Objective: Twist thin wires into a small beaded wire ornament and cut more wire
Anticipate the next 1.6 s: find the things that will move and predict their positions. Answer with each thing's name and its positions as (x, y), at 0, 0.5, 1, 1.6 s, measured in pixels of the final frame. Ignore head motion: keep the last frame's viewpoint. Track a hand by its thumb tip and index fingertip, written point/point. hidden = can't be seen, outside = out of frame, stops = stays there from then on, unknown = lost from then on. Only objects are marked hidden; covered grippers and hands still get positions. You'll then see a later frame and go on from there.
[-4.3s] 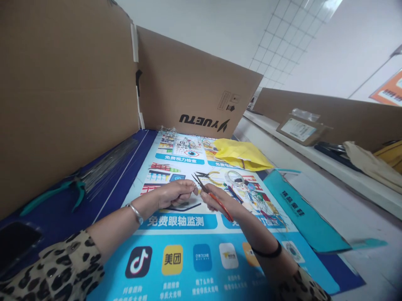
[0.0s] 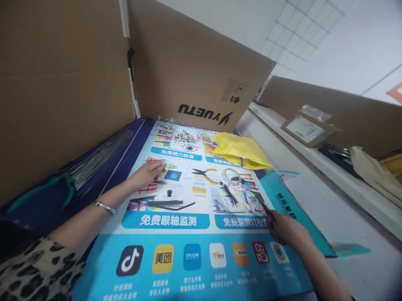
thin silver wire: (168, 167) (159, 163) (164, 162) (161, 156)
left hand: (165, 168)/(164, 174) (155, 165)/(158, 168) (159, 165)/(160, 167) (141, 150)/(143, 150)
right hand: (273, 218)/(270, 218) (227, 164)/(229, 170) (217, 154)/(217, 159) (190, 168)/(191, 167)

